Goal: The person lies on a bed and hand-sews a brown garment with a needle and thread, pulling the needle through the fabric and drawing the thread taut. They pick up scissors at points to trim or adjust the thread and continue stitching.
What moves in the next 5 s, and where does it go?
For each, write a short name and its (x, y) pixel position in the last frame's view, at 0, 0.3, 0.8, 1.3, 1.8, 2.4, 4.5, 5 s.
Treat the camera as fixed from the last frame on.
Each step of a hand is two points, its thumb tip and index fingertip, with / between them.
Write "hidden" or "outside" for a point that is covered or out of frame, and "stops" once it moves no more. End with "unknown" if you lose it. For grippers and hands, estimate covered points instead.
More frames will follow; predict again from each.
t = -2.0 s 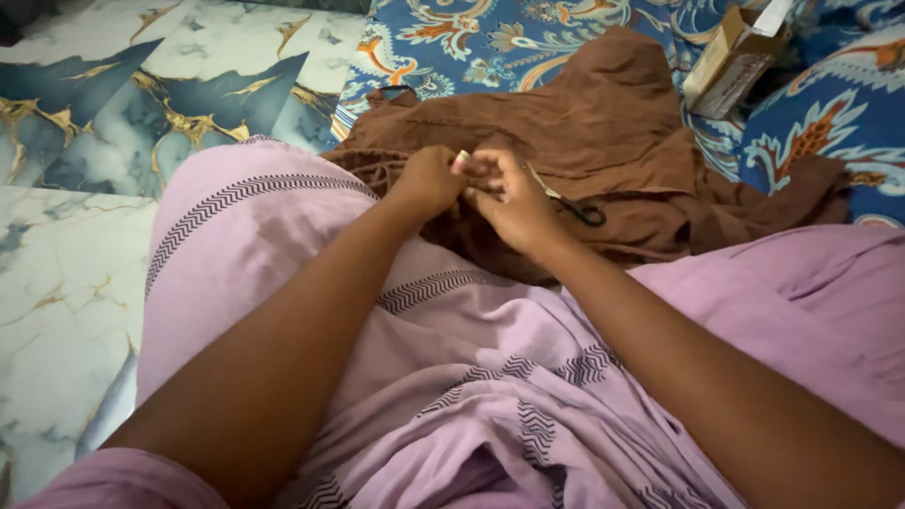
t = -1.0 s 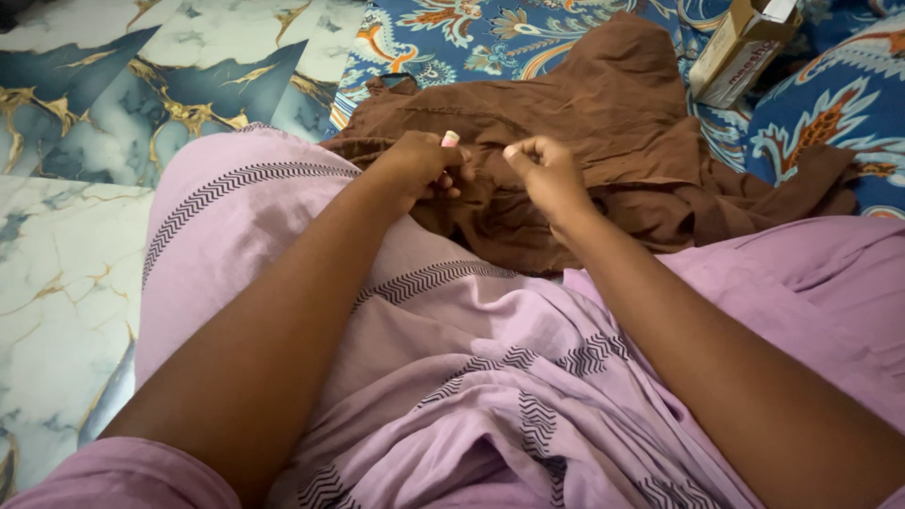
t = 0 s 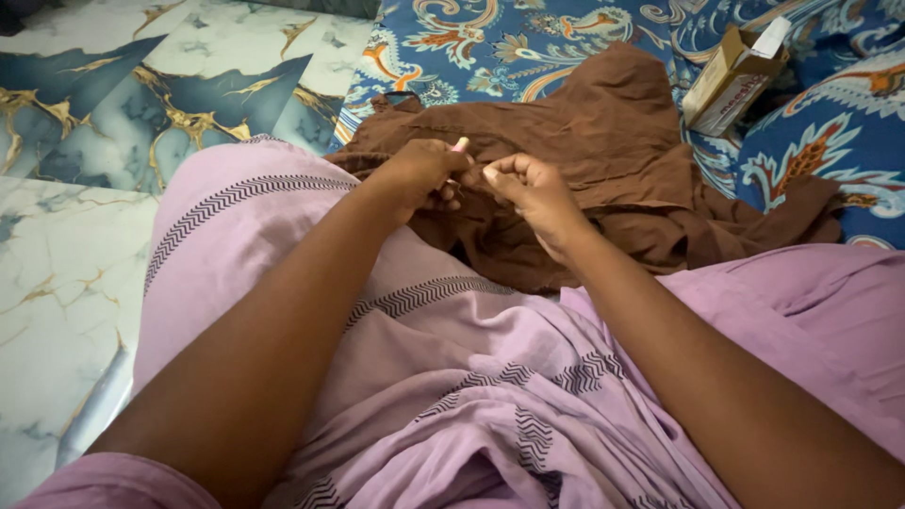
pink thread spool: (458, 148) (454, 144) (398, 116) (374, 105) (379, 105) (374, 109) (409, 112) (478, 143)
strand of pink thread: hidden (482, 166) (467, 145) (483, 140) (490, 142) (504, 139) (496, 137) hidden
left hand: (468, 161)/(470, 171) (467, 152)/(463, 167) (420, 122)/(418, 125) (399, 117)/(396, 125) (396, 117)/(395, 128) (385, 109)/(387, 135) (423, 119)/(425, 128) (489, 151)/(479, 163)
right hand: (491, 173)/(486, 174) (503, 167)/(502, 170) (527, 162)/(529, 166) (595, 153)/(599, 157) (648, 159)/(656, 164) (685, 149)/(697, 152) unknown

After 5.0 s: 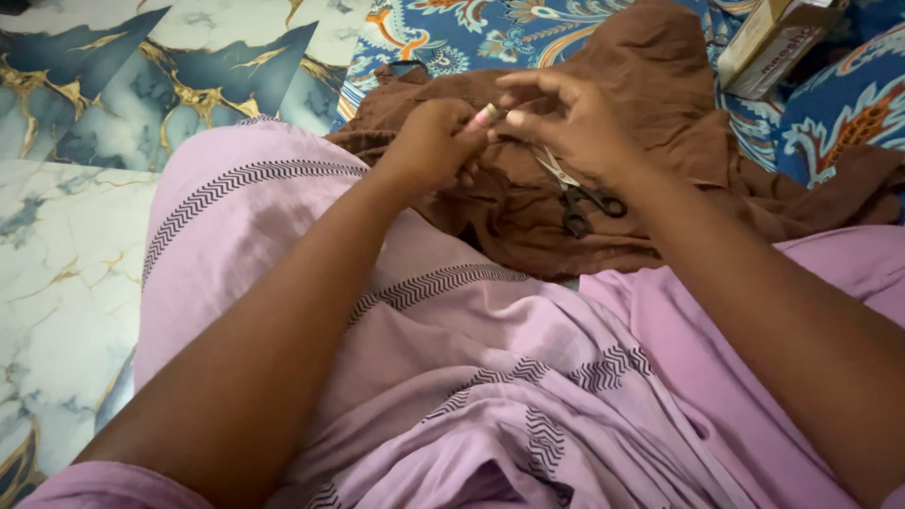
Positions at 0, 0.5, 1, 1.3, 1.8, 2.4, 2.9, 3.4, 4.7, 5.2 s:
pink thread spool: (481, 122) (490, 118) (529, 98) (559, 98) (575, 99) (586, 72) (563, 92) (541, 104) (618, 73) (660, 56)
strand of pink thread: hidden hidden hidden (504, 122) (506, 121) (510, 120) (502, 131) hidden (511, 126) (521, 106)
left hand: (493, 130)/(483, 143) (496, 141)/(490, 151) (499, 138)/(492, 147) (475, 123)/(469, 122) (451, 104)/(449, 107) (451, 132)/(450, 134) (472, 95)/(465, 65) (512, 140)/(509, 157) (460, 133)/(450, 146) (423, 121)/(426, 131)
right hand: (511, 120)/(501, 86) (519, 112)/(510, 114) (544, 96)/(518, 105) (558, 86)/(538, 97) (574, 75)/(562, 95) (602, 53)/(566, 67) (572, 75)/(549, 85) (550, 96)/(523, 107) (600, 68)/(597, 71) (653, 50)/(658, 63)

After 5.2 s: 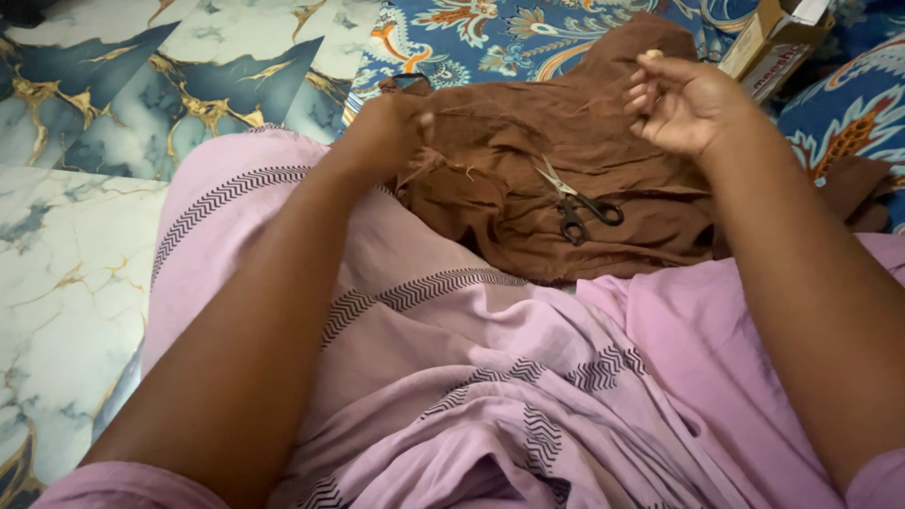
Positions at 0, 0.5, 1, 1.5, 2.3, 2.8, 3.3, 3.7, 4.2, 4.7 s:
pink thread spool: (651, 64) (638, 82) (652, 125) (654, 132) (705, 132) (724, 137) (740, 132) (742, 131) (748, 131) hidden
strand of pink thread: (516, 110) (494, 116) (484, 122) (470, 129) (479, 121) stops
left hand: (422, 124)/(424, 135) (385, 122)/(373, 128) (360, 140)/(350, 147) (310, 146)/(310, 152) (307, 143)/(293, 135) (298, 142)/(282, 133) (292, 142)/(277, 134) (286, 140)/(271, 133) (279, 138)/(266, 132) (272, 134)/(262, 130)
right hand: (644, 58)/(648, 70) (642, 75)/(627, 62) (635, 101)/(630, 98) (642, 106)/(635, 100) (672, 106)/(665, 110) (686, 107)/(688, 114) (710, 98)/(712, 97) (718, 100)/(704, 91) (710, 104)/(705, 87) (721, 106)/(736, 83)

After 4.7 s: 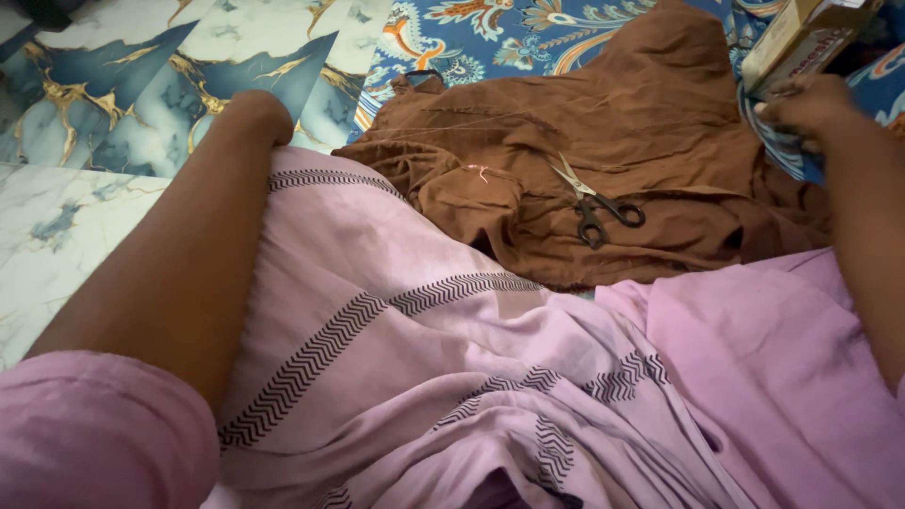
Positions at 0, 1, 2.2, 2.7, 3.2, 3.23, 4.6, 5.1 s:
pink thread spool: hidden hidden hidden (734, 134) (747, 128) (747, 129) (713, 103) (713, 103)
black-handled scissors: (588, 197) (588, 197) (588, 197) (588, 197) (588, 197) (588, 197) (573, 204) (583, 222)
strand of pink thread: (495, 122) (483, 127) (485, 126) (574, 118) (665, 111) (676, 112) (589, 156) (581, 151)
left hand: (284, 137)/(273, 133) (282, 134)/(274, 130) (257, 103)/(242, 94) (237, 44)/(223, 16) (630, 119)/(635, 58) (648, 128)/(652, 64) (586, 158)/(573, 159) (578, 152)/(569, 157)
right hand: (750, 102)/(766, 77) (684, 97)/(694, 94) (714, 144)/(717, 131) (717, 140)/(719, 129) (755, 122)/(762, 111) (752, 124)/(757, 113) (564, 236)/(583, 219) (587, 255)/(609, 214)

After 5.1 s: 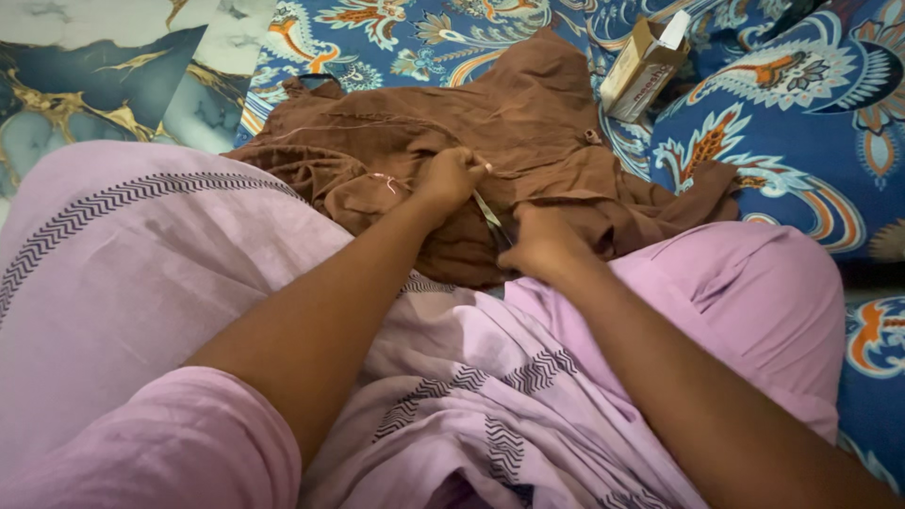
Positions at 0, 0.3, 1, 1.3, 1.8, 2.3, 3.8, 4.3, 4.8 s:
black-handled scissors: (496, 229) (526, 235) (508, 178) (503, 172) (499, 172) (500, 174) (506, 198) (487, 231) (490, 231)
strand of pink thread: (489, 168) (482, 162) (474, 154) (470, 150) (467, 149) (468, 149) (448, 123) (436, 126) (439, 127)
left hand: (488, 169)/(479, 173) (485, 163)/(481, 171) (479, 160)/(481, 167) (480, 160)/(480, 166) (480, 160)/(481, 167) (480, 161)/(482, 168) (448, 129)/(451, 131) (432, 129)/(435, 131) (440, 131)/(443, 135)
right hand: (505, 257)/(519, 222) (537, 256)/(527, 257) (534, 171)/(517, 198) (522, 167)/(506, 195) (516, 171)/(499, 198) (515, 178)/(500, 200) (509, 215)/(505, 227) (521, 230)/(525, 229) (584, 147)/(585, 128)

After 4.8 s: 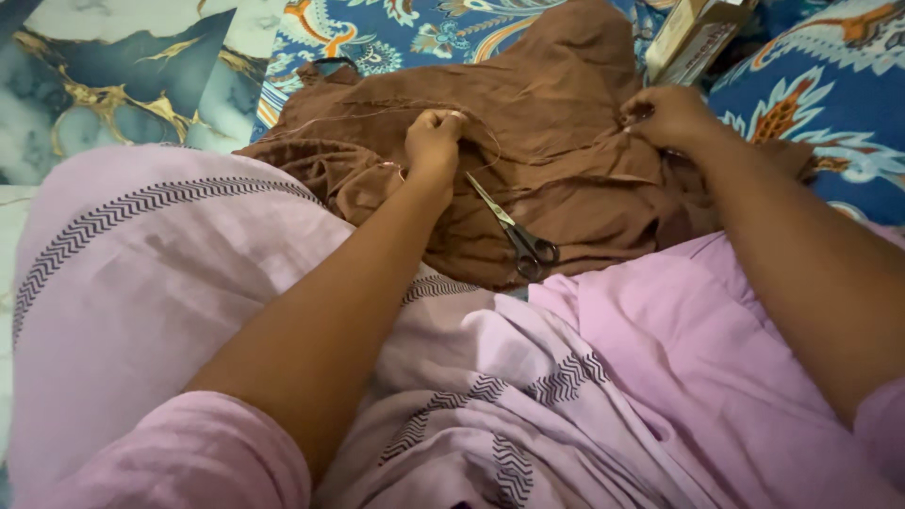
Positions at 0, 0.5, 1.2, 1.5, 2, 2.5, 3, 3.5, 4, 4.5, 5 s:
pink thread spool: (629, 123) (738, 107) (677, 123) stops
black-handled scissors: (512, 228) (512, 228) (512, 228) (512, 228) (512, 228) (512, 228) (504, 235) (541, 180) (469, 194) (464, 187) (459, 189)
strand of pink thread: (457, 113) (461, 114) (519, 104) (520, 104) (524, 105) (517, 104) (476, 70) (407, 61) (426, 112) (421, 108) (423, 118)
left hand: (457, 118)/(461, 122) (466, 116)/(469, 121) (519, 104)/(519, 111) (519, 103)/(519, 111) (529, 104)/(523, 117) (516, 103)/(512, 113) (475, 73)/(477, 84) (406, 68)/(409, 80) (429, 113)/(424, 129) (421, 114)/(417, 126) (422, 117)/(409, 132)
right hand: (625, 127)/(626, 104) (770, 39)/(784, 29) (543, 102)/(535, 85) (535, 103)/(532, 96) (538, 102)/(535, 102) (537, 115)/(543, 117) (525, 276)/(539, 248) (539, 232)/(534, 221) (489, 235)/(471, 238) (496, 224)/(453, 230) (501, 222)/(448, 233)

